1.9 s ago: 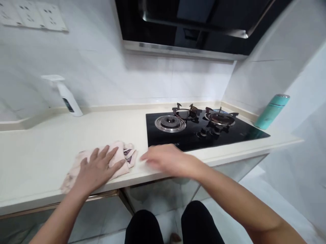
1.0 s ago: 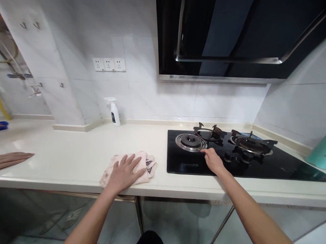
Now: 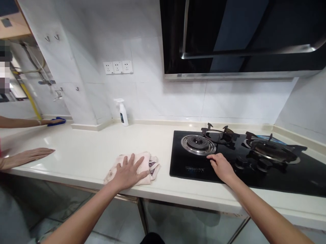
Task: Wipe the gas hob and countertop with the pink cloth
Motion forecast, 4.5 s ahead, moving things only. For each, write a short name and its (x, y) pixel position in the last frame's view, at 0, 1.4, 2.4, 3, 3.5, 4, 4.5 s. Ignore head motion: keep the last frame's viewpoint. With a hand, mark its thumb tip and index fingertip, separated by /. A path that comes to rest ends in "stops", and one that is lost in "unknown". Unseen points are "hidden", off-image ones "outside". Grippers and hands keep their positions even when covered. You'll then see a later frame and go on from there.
pink cloth: (133, 169) (162, 136) (136, 155) (153, 135) (157, 160) (154, 177) (149, 179)
left hand: (147, 172)/(142, 158) (172, 135)/(167, 131) (140, 158)/(142, 153) (162, 135)/(156, 131) (165, 164)/(165, 154) (148, 180)/(151, 164) (125, 168)/(125, 160)
right hand: (213, 160)/(207, 158) (204, 163)/(204, 162) (207, 166)/(206, 166) (205, 166)/(205, 164) (205, 164)/(204, 164) (207, 164)/(206, 164) (144, 182)/(145, 169)

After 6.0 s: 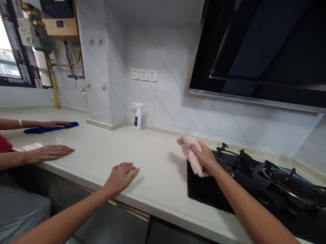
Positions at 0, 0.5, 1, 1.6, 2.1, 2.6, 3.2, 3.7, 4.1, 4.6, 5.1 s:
pink cloth: (193, 153) (199, 149) (191, 150) (188, 184) (235, 190) (206, 173) (238, 163) (235, 169) (226, 188) (220, 195) (292, 225)
left hand: (137, 170)/(137, 171) (136, 173)/(136, 172) (138, 172)/(136, 173) (138, 171)/(137, 172) (138, 170)/(136, 171) (137, 169)/(135, 169) (135, 168)/(134, 167) (135, 168)/(133, 168) stops
right hand: (191, 146)/(191, 146) (196, 142)/(200, 143) (187, 149)/(189, 149) (185, 189)/(187, 184) (229, 191)/(230, 188) (197, 174)/(196, 169) (236, 161)/(233, 159) (229, 170)/(230, 168) (227, 181)/(224, 188) (215, 202)/(214, 193) (300, 231)/(304, 228)

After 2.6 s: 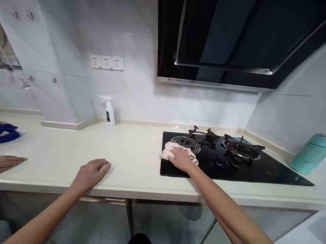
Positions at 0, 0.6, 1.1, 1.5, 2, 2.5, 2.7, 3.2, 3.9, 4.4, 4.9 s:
pink cloth: (178, 155) (201, 141) (201, 147) (193, 163) (187, 169) (234, 177) (260, 179) (210, 180) (149, 178) (225, 167) (226, 177)
right hand: (170, 158)/(170, 154) (199, 140)/(198, 139) (197, 149)/(199, 147) (193, 157)/(191, 163) (183, 176)/(183, 169) (238, 180)/(241, 177) (258, 177)/(258, 170) (203, 182)/(207, 179) (138, 181)/(145, 176) (228, 162)/(225, 161) (217, 174)/(221, 170)

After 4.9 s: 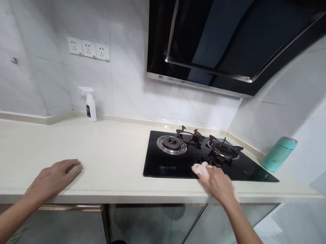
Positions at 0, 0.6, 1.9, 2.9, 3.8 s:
pink cloth: (208, 175) (208, 147) (211, 162) (240, 187) (129, 195)
left hand: (80, 166)/(80, 164) (80, 165)/(79, 163) (79, 166)/(81, 166) (80, 166)/(79, 164) (99, 174)/(103, 166)
right hand: (200, 172)/(204, 169) (212, 135)/(209, 141) (208, 159)/(210, 155) (236, 173)/(236, 169) (121, 178)/(118, 174)

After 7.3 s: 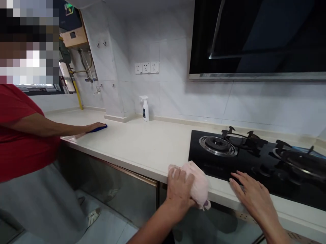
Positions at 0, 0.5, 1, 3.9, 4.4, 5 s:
pink cloth: (193, 184) (196, 176) (191, 176) outside (318, 221) (205, 185)
left hand: (196, 203)/(191, 177) (198, 197)/(198, 177) (162, 167)/(163, 162) (164, 169)/(165, 164) stops
right hand: (232, 182)/(231, 176) (196, 187)/(194, 173) (179, 195)/(183, 171) outside outside (193, 190)/(196, 178)

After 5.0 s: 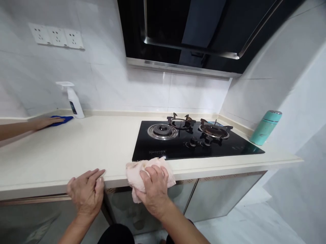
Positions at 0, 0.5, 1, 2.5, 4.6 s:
pink cloth: (149, 176) (156, 178) (185, 175) (66, 200) (128, 139)
left hand: (100, 178)/(102, 172) (156, 187)/(157, 172) (184, 189)/(185, 169) (66, 190)/(71, 172) (137, 137)/(137, 133)
right hand: (137, 186)/(140, 173) (196, 162)/(194, 153) (191, 153)/(186, 155) (193, 158)/(192, 157) (190, 163)/(191, 157)

